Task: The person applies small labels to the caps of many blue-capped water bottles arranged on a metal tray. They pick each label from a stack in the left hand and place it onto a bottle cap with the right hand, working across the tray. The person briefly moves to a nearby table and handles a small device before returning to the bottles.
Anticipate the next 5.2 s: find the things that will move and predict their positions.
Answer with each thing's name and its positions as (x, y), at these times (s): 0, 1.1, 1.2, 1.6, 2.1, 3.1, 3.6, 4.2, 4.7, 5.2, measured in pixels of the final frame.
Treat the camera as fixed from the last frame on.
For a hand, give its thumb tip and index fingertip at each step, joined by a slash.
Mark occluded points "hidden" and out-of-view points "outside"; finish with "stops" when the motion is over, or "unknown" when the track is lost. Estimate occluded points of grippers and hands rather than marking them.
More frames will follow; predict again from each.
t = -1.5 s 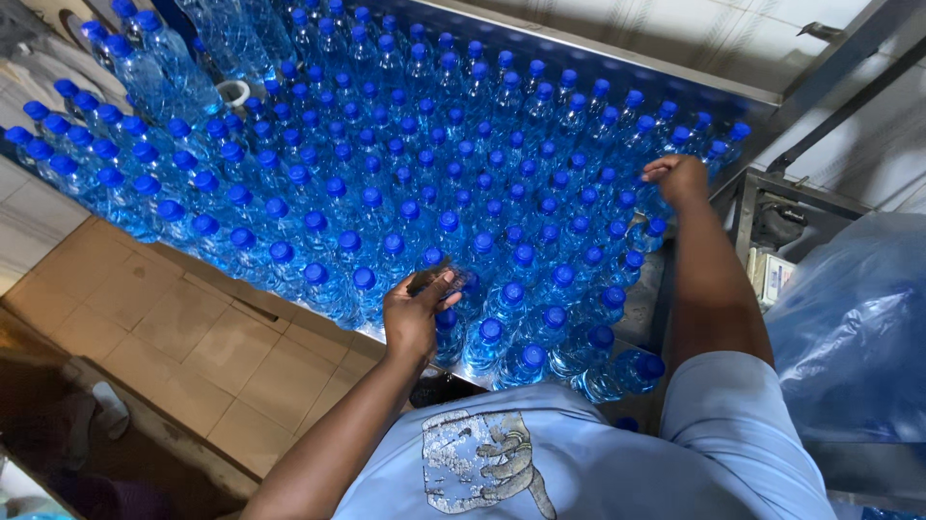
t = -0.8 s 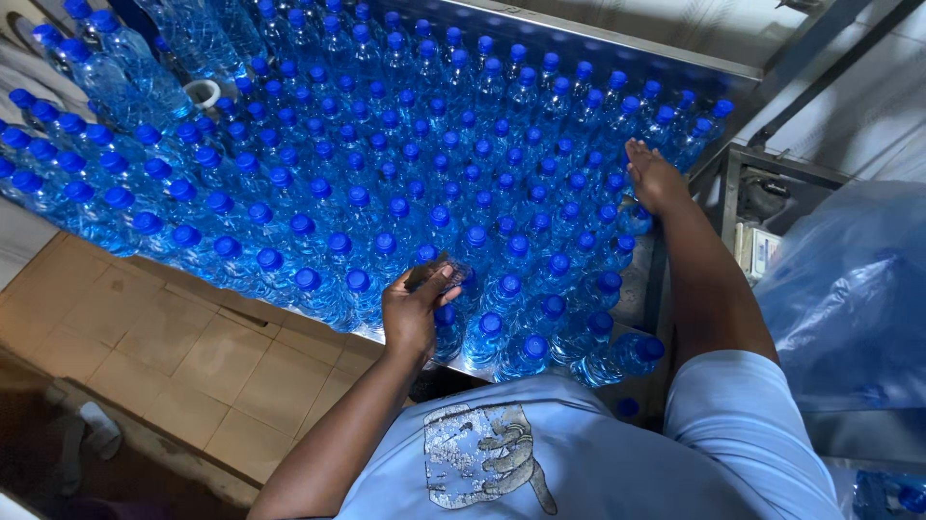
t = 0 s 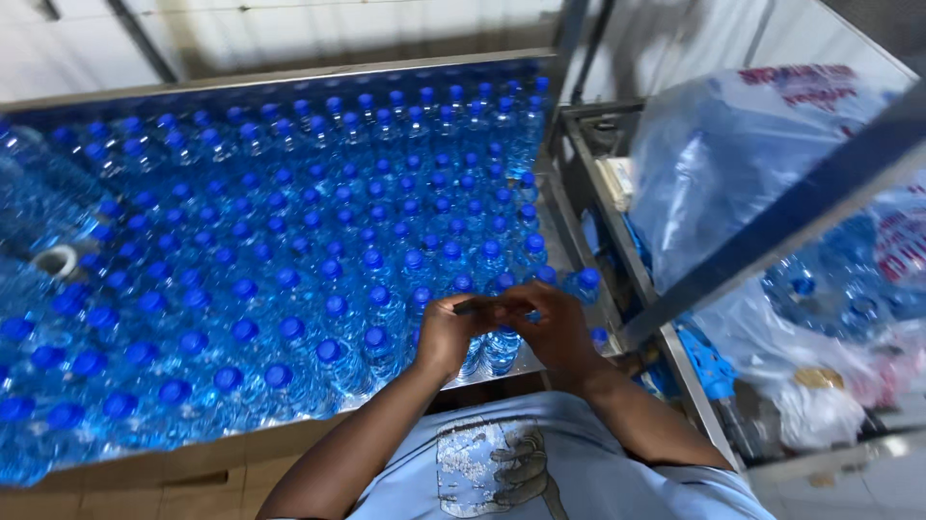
stack of clear cap labels: (472, 306) (554, 309) (551, 305) (529, 285) (521, 285) (500, 291) (489, 279) stops
clear cap label: hidden (580, 307) (579, 301) (595, 277) hidden hidden hidden hidden hidden hidden
clear cap label: hidden hidden hidden hidden hidden (530, 293) (551, 266) hidden hidden hidden
left hand: (504, 314)/(500, 307) (574, 302)/(577, 300) (570, 304)/(572, 301) (549, 286)/(544, 282) (538, 288)/(533, 282) (525, 295)/(523, 291) (515, 285)/(512, 281) (503, 282)/(504, 275) (515, 286)/(509, 283) (510, 288)/(507, 287)
right hand: (490, 319)/(497, 308) (601, 316)/(580, 312) (599, 316)/(581, 311) (598, 289)/(605, 281) (601, 285)/(586, 274) (549, 307)/(535, 296) (537, 271)/(534, 260) (563, 299)/(542, 280) (540, 299)/(542, 272) (516, 289)/(526, 264)

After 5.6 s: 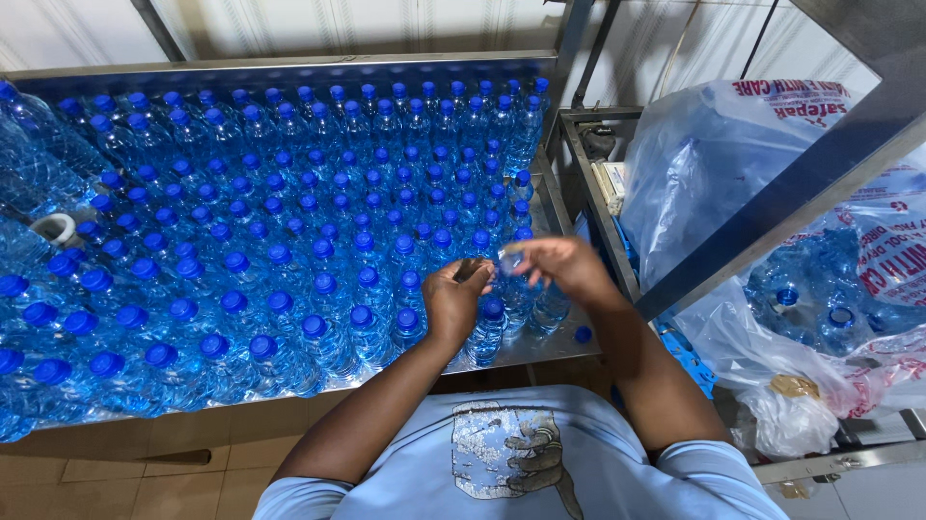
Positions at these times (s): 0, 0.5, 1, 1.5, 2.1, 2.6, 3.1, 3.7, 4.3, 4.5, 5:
stack of clear cap labels: (469, 270) (459, 268) (462, 273) (459, 273) (436, 273) (436, 276) (427, 273) (430, 274) (451, 273) stops
clear cap label: (511, 263) (526, 224) hidden hidden hidden hidden hidden hidden hidden hidden hidden
clear cap label: hidden hidden hidden (491, 270) (491, 229) hidden hidden hidden hidden hidden hidden
clear cap label: hidden hidden hidden hidden hidden hidden hidden hidden hidden (478, 262) (486, 280)
left hand: (493, 275)/(492, 273) (484, 271)/(481, 272) (492, 282)/(486, 279) (484, 283)/(482, 277) (456, 277)/(460, 273) (455, 275)/(457, 267) (456, 271)/(443, 269) (458, 273)/(448, 272) (478, 277)/(470, 271) stops
right hand: (529, 260)/(515, 251) (519, 230)/(525, 219) (499, 300)/(497, 254) (497, 285)/(500, 278) (482, 236)/(479, 234) (481, 267)/(473, 238) (481, 264)/(468, 231) (485, 264)/(470, 229) (482, 273)/(478, 251) (488, 270)/(487, 249) (497, 278)/(489, 280)

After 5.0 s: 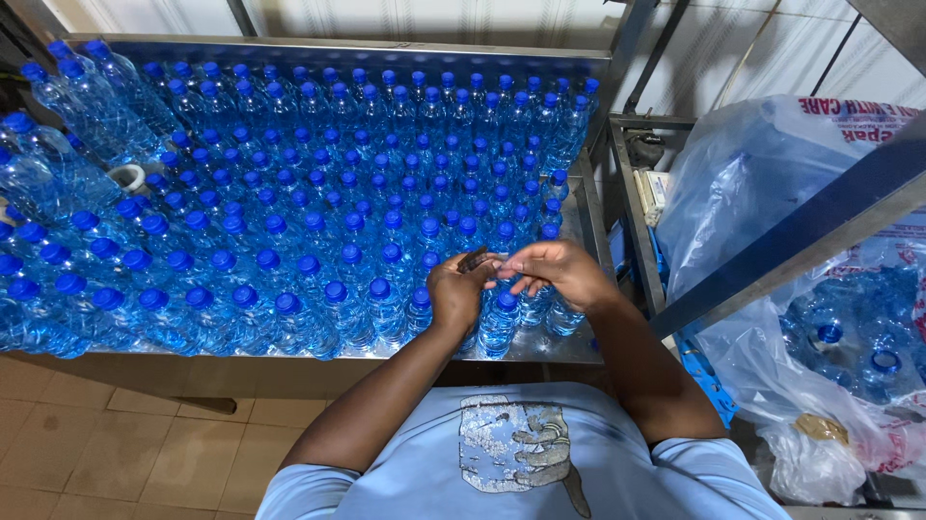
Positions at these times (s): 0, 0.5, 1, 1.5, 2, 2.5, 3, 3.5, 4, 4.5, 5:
stack of clear cap labels: (476, 261) (459, 260) (461, 262) (483, 272) (477, 273) (452, 269) (463, 282) (470, 291) (419, 292) (409, 293) (435, 298)
clear cap label: hidden hidden hidden hidden hidden hidden hidden (501, 283) (468, 291) hidden hidden
left hand: (502, 267)/(496, 261) (472, 259)/(477, 254) (475, 261)/(476, 259) (509, 281)/(500, 275) (501, 285)/(500, 281) (476, 271)/(470, 266) (493, 284)/(483, 278) (498, 293)/(493, 290) (446, 286)/(440, 285) (419, 286)/(421, 280) (466, 298)/(454, 286)
right hand: (514, 269)/(507, 270) (521, 268)/(516, 259) (521, 292)/(504, 272) (510, 276)/(509, 265) (521, 286)/(508, 287) (504, 300)/(497, 290) (517, 310)/(515, 278) (515, 287)/(520, 281) (484, 291)/(475, 287) (481, 335)/(458, 312) (473, 292)/(471, 280)

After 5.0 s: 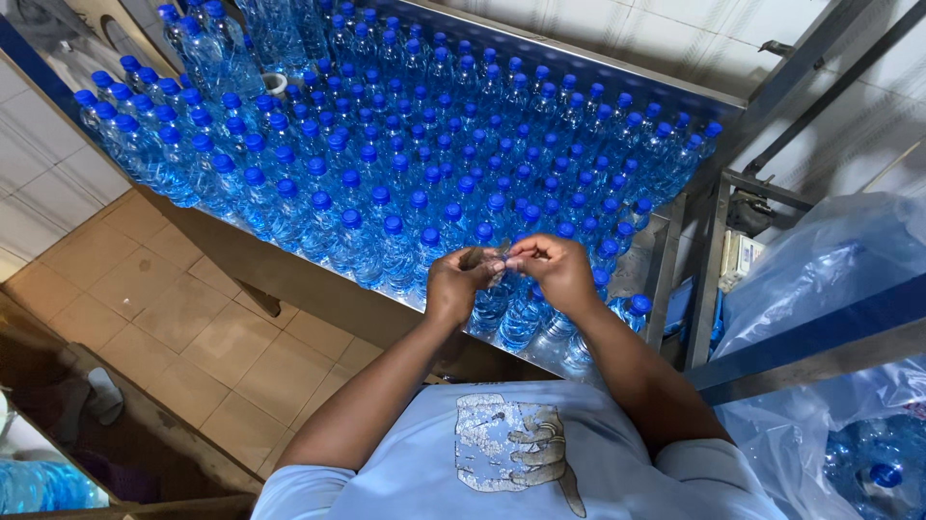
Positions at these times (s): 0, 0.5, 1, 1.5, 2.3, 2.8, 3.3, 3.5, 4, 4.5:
stack of clear cap labels: (475, 260) (472, 262) (474, 264) (468, 254) (470, 239) (458, 212) (456, 206) (459, 206) (449, 204) (429, 201)
clear cap label: (506, 260) (510, 261) (522, 229) hidden hidden hidden hidden hidden hidden hidden
clear cap label: hidden hidden hidden hidden (491, 242) (548, 210) hidden hidden hidden hidden
left hand: (503, 271)/(496, 257) (498, 268)/(498, 258) (481, 258)/(480, 255) (477, 257)/(479, 247) (489, 249)/(490, 241) (466, 208)/(471, 211) (452, 203)/(465, 204) (459, 203)/(467, 205) (463, 220)/(464, 212) (439, 215)/(443, 209)
right hand: (511, 267)/(513, 257) (530, 266)/(513, 254) (515, 240)/(515, 227) (526, 271)/(514, 245) (497, 260)/(497, 253) (539, 216)/(539, 212) (509, 217)/(528, 197) (494, 223)/(525, 198) (464, 216)/(462, 211) (449, 213)/(445, 205)

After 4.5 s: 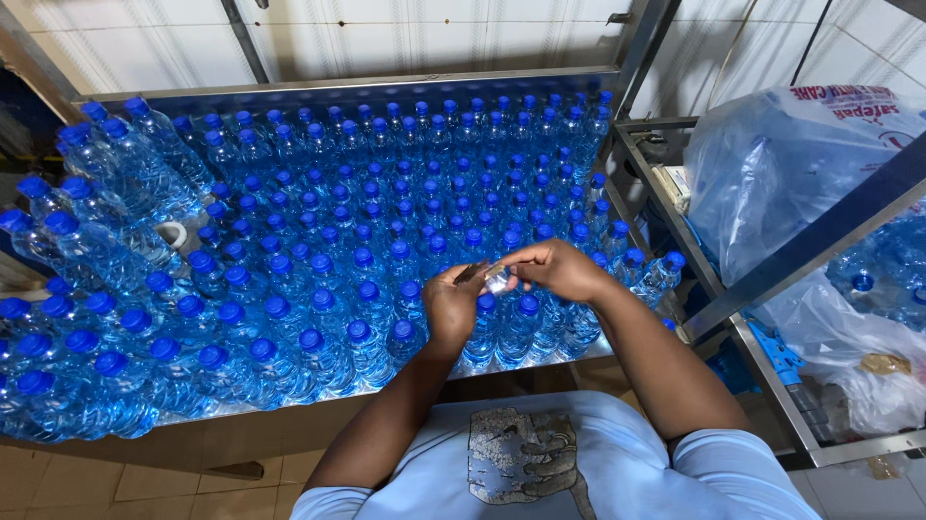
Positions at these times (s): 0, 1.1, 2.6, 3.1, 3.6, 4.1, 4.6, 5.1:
stack of clear cap labels: (470, 273) (449, 277) (456, 282) (480, 299) (503, 299) (495, 309) (480, 332) (512, 326)
clear cap label: hidden hidden hidden hidden (529, 299) (553, 300) hidden hidden
left hand: (490, 280)/(488, 273) (477, 274)/(471, 274) (483, 286)/(480, 280) (504, 317)/(502, 308) (527, 307)/(523, 303) (515, 311)/(510, 302) (491, 326)/(492, 323) (531, 331)/(528, 324)
right hand: (515, 275)/(501, 269) (500, 264)/(493, 243) (514, 303)/(512, 281) (496, 332)/(500, 303) (535, 309)/(538, 300) (557, 306)/(550, 293) (545, 330)/(523, 314) (535, 329)/(536, 312)

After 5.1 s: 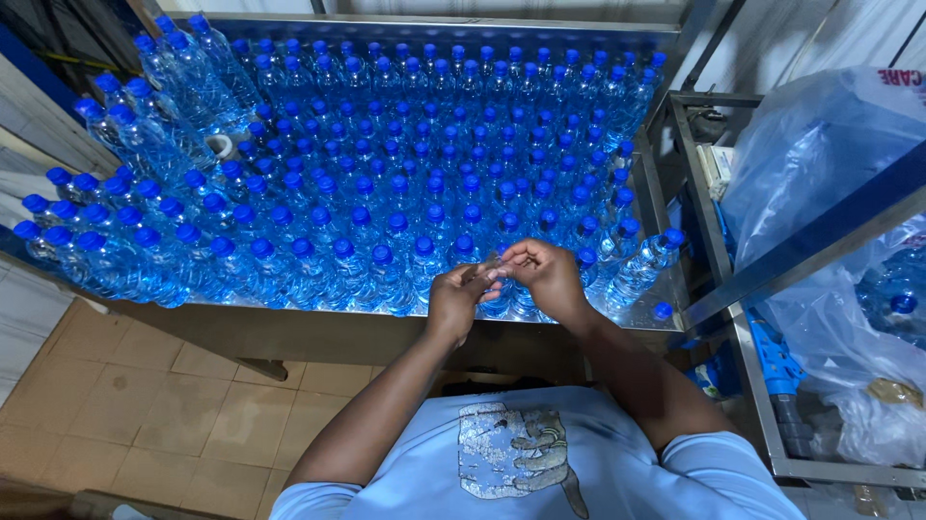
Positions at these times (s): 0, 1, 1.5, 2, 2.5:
stack of clear cap labels: (480, 272) (419, 228) (433, 226) hidden hidden
clear cap label: hidden hidden hidden (452, 232) (475, 211)
left hand: (497, 278)/(497, 273) (419, 225)/(434, 212) (435, 233)/(457, 209) (448, 242)/(456, 238) (424, 228)/(433, 206)
right hand: (498, 276)/(502, 261) (469, 246)/(459, 233) (443, 247)/(450, 235) (457, 243)/(450, 241) (469, 216)/(470, 210)

